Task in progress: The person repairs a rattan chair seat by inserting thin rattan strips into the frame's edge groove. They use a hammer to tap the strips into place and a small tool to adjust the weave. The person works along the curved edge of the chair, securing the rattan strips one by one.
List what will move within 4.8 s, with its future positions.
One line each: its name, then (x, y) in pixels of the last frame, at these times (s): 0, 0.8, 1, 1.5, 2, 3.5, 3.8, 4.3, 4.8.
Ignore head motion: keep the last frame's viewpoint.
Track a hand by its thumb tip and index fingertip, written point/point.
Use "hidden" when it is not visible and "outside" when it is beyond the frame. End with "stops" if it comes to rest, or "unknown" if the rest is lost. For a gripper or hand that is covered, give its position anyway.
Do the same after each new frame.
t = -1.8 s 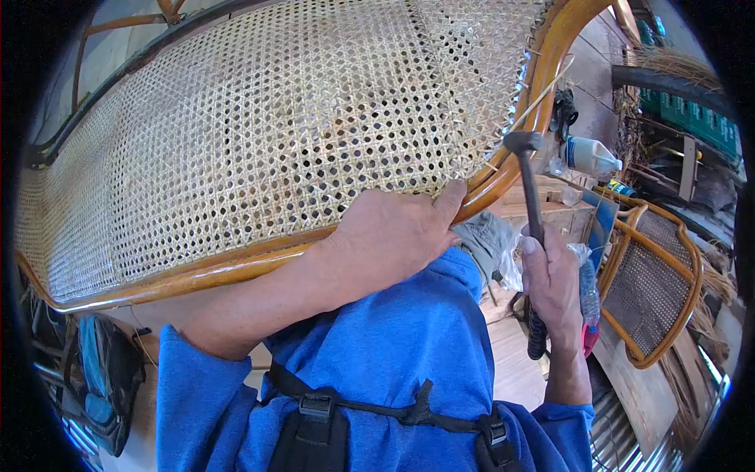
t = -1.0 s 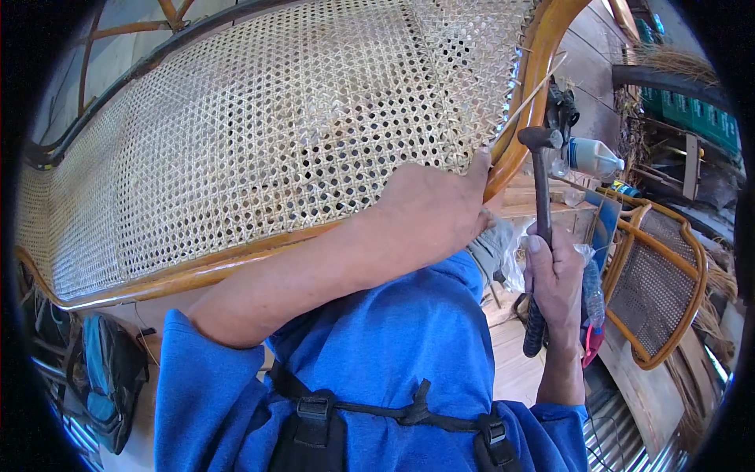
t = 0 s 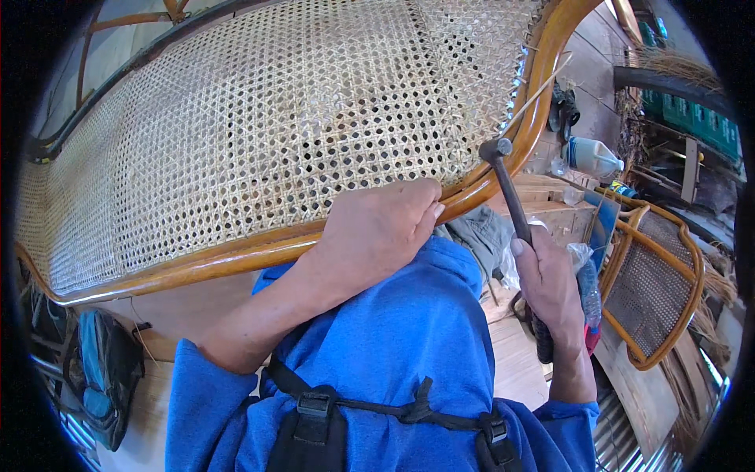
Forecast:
metal hammer with wrapped handle: (523, 232) (527, 229) (516, 236) (507, 246) (511, 241) (412, 259) stops
short rattan peg: hidden hidden hidden hidden hidden (506, 217) (504, 198) (504, 203) (492, 211)
left hand: (430, 210)/(430, 201) (430, 214)/(427, 206) (432, 218)/(427, 213) (432, 219)/(425, 218) (431, 218)/(427, 214) (446, 163)/(477, 159) (488, 204)/(490, 205) (486, 209)/(490, 206) (481, 211)/(484, 217)
right hand: (516, 244)/(522, 244) (518, 251)/(522, 246) (511, 253)/(516, 250) (500, 260)/(507, 256) (504, 261)/(507, 261) (476, 195)/(480, 177) (517, 201)/(521, 190) (512, 211)/(509, 196) (512, 212)/(502, 214)

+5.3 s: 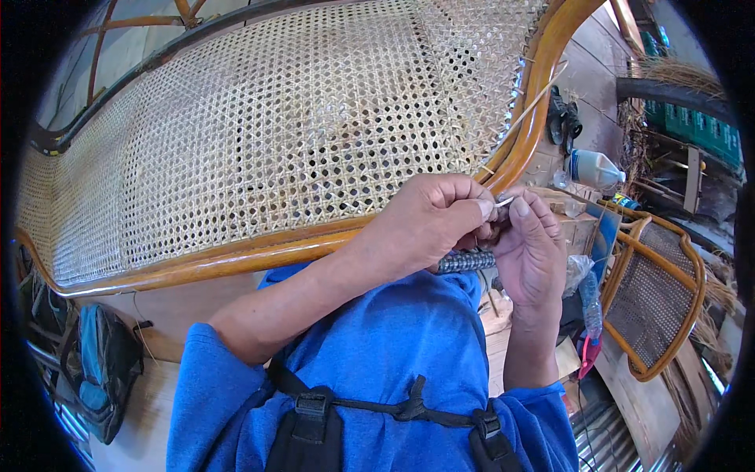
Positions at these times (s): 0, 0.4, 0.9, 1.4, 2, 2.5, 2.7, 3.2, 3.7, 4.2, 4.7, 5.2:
long thin rattan strip: (536, 101) (536, 101) (536, 101) (536, 101) (536, 101) (542, 100) (536, 94) (532, 87) (540, 92) (567, 104) (583, 103) (576, 102)
short rattan peg: (504, 202) (499, 205) (504, 218) (500, 219) (523, 192) (516, 154) (510, 143) hidden hidden hidden hidden hidden
left hand: (489, 206)/(494, 218) (486, 209)/(488, 218) (493, 216)/(495, 220) (479, 220)/(481, 217) (494, 165)/(492, 157) (527, 132)/(521, 121) (516, 122)/(511, 111) (511, 119)/(506, 109) (525, 118)/(519, 111) (538, 125)/(543, 120) (553, 126)/(554, 117) (552, 126)/(554, 116)
right hand: (523, 206)/(507, 193) (514, 213)/(499, 198) (514, 229)/(514, 213) (502, 232)/(506, 212) (537, 191)/(534, 185) (531, 153)/(524, 145) (523, 145)/(516, 137) (513, 141)/(507, 132) (512, 145)/(508, 132) (523, 152)/(506, 135) (528, 157)/(510, 140) (516, 146)/(507, 140)

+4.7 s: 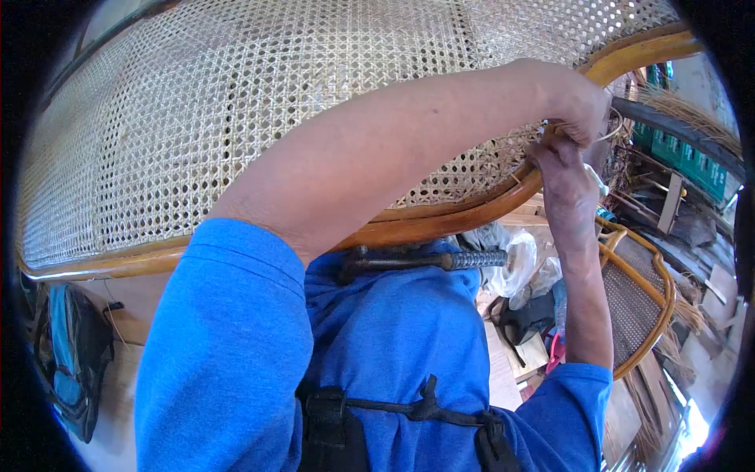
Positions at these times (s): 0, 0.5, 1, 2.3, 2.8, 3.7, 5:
metal hammer with wrapped handle: (421, 261) (421, 261) (421, 261) (582, 251) (554, 256) (559, 246) (567, 228)
rattan chair with woven cane seat: (271, 112) (265, 108) (260, 96) (275, 115) (253, 102) (238, 91) (303, 144)
long thin rattan strip: (609, 135) (603, 132) (596, 121) (561, 134) (577, 137) (579, 129) (566, 118)
left hand: (574, 147)/(574, 137) (574, 147)/(575, 137) (571, 133)/(574, 126) (532, 147)/(516, 139) (513, 147)/(501, 137) (515, 140)/(497, 134) (467, 234)/(486, 218)
right hand: (546, 170)/(534, 151) (538, 158)/(529, 150) (534, 144)/(535, 143) (563, 268)/(558, 265) (527, 269)/(524, 265) (533, 258)/(529, 256) (555, 259)/(561, 250)

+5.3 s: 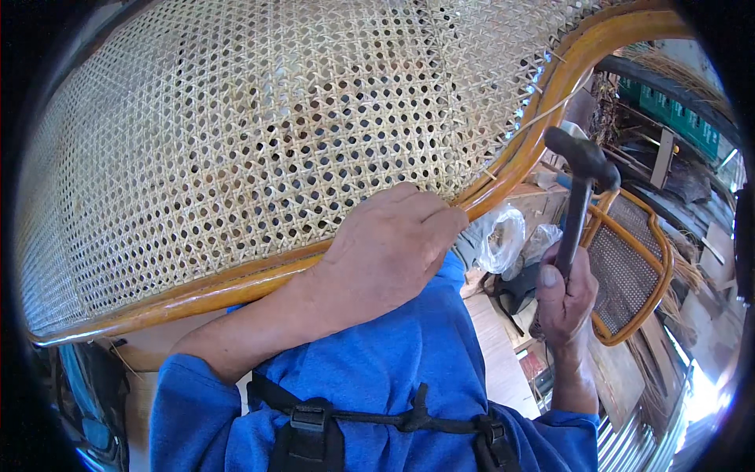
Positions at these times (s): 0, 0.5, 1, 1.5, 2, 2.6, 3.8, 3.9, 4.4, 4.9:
metal hammer with wrapped handle: (573, 230) (518, 225) (543, 223) (567, 225) (584, 219) (573, 241) (446, 272) (445, 268) (559, 309) (564, 235)
rattan chair with woven cane seat: (260, 147) (262, 144) (260, 143) (260, 146) (268, 142) (326, 127) (243, 137) stops
small chisel with black wrapped handle: hidden hidden hidden hidden hidden hidden hidden hidden (524, 294) (452, 202)
left hand: (437, 244)/(455, 226) (439, 238)/(458, 224) (440, 242)/(456, 225) (439, 247)/(459, 225) (436, 245)/(455, 224) (434, 233)/(449, 220) (471, 292)/(477, 279) (463, 294)/(468, 278) (499, 312)/(514, 273) (452, 248)/(424, 203)
right hand: (542, 267)/(546, 256) (510, 247)/(511, 240) (521, 252)/(522, 249) (559, 248)/(564, 231) (576, 242)/(586, 239) (544, 258)/(564, 243) (426, 284)/(432, 277) (425, 286)/(432, 279) (548, 291)/(555, 281) (543, 219)/(547, 215)

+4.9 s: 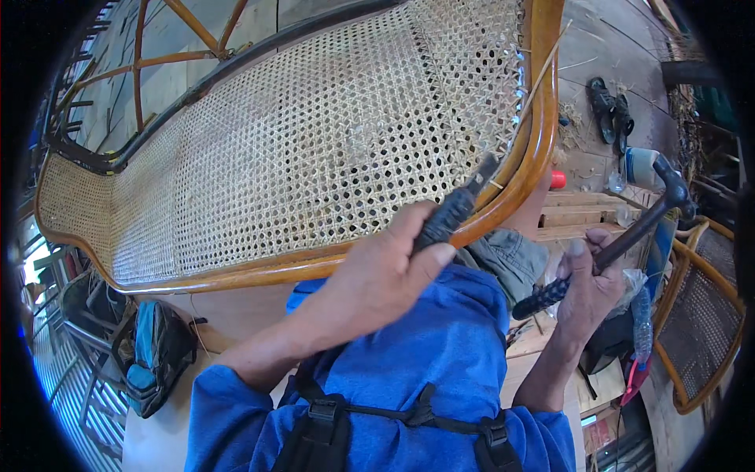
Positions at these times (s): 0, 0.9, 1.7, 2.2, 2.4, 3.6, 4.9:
metal hammer with wrapped handle: (609, 255) (620, 244) (590, 206) (592, 179) (566, 193) (502, 167) (566, 231)
rattan chair with woven cane seat: (295, 159) (295, 159) (295, 159) (295, 159) (295, 159) (292, 174) (301, 176)
small chisel with black wrapped handle: (452, 212) (448, 212) (454, 213) (455, 216) (454, 215) (433, 268) (444, 274)
left hand: (448, 252)/(431, 216) (434, 251)/(420, 214) (439, 255)/(421, 229) (437, 260)/(423, 225) (438, 260)/(421, 230) (406, 304)/(411, 264) (416, 309)/(420, 269)
right hand: (580, 238)/(588, 234) (591, 243)/(597, 245) (583, 230)/(594, 226) (587, 205)/(599, 205) (574, 212)/(598, 212) (509, 191)/(528, 182) (574, 250)/(589, 235)

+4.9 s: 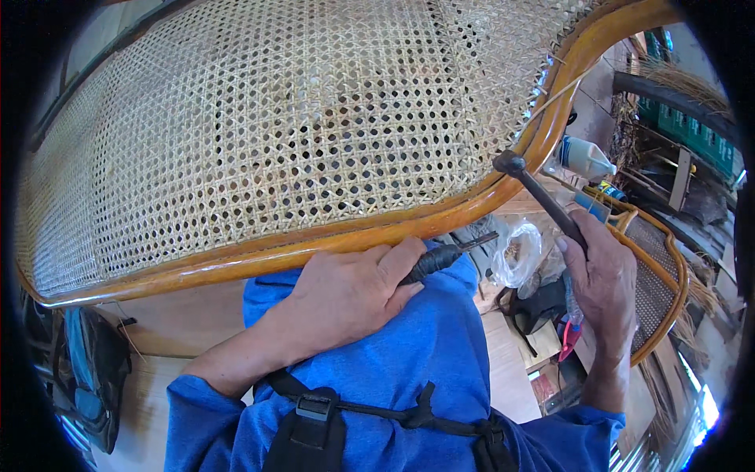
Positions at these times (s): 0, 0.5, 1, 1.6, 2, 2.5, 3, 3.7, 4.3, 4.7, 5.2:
metal hammer with wrapped handle: (566, 224) (576, 206) (576, 217) (584, 300) (497, 302) (460, 303) (472, 303) hidden hidden hidden hidden
rattan chair with woven cane seat: (265, 136) (266, 142) (268, 133) (264, 127) (266, 125) (258, 117) (334, 106) (358, 112) stops
small chisel with black wrapped handle: (441, 256) (444, 251) (436, 247) (547, 295) (481, 301) (484, 285) (488, 265) stops
left hand: (411, 293)/(414, 250) (411, 293)/(411, 249) (410, 287)/(411, 244) (517, 317)/(516, 281) (440, 257)/(476, 206) (423, 251)/(450, 229) (430, 239)/(453, 228) (526, 286)/(536, 279) (530, 289)/(543, 285) (523, 276)/(530, 277) (523, 264)/(511, 266)
right hand: (563, 238)/(574, 226) (578, 233)/(585, 202) (577, 237)/(583, 218) (566, 287)/(563, 279) (489, 294)/(488, 294) (473, 288)/(473, 290) (503, 271)/(500, 263) (533, 315)/(536, 284) (530, 316)/(533, 279) (526, 319)/(523, 274) (524, 302)/(518, 274)

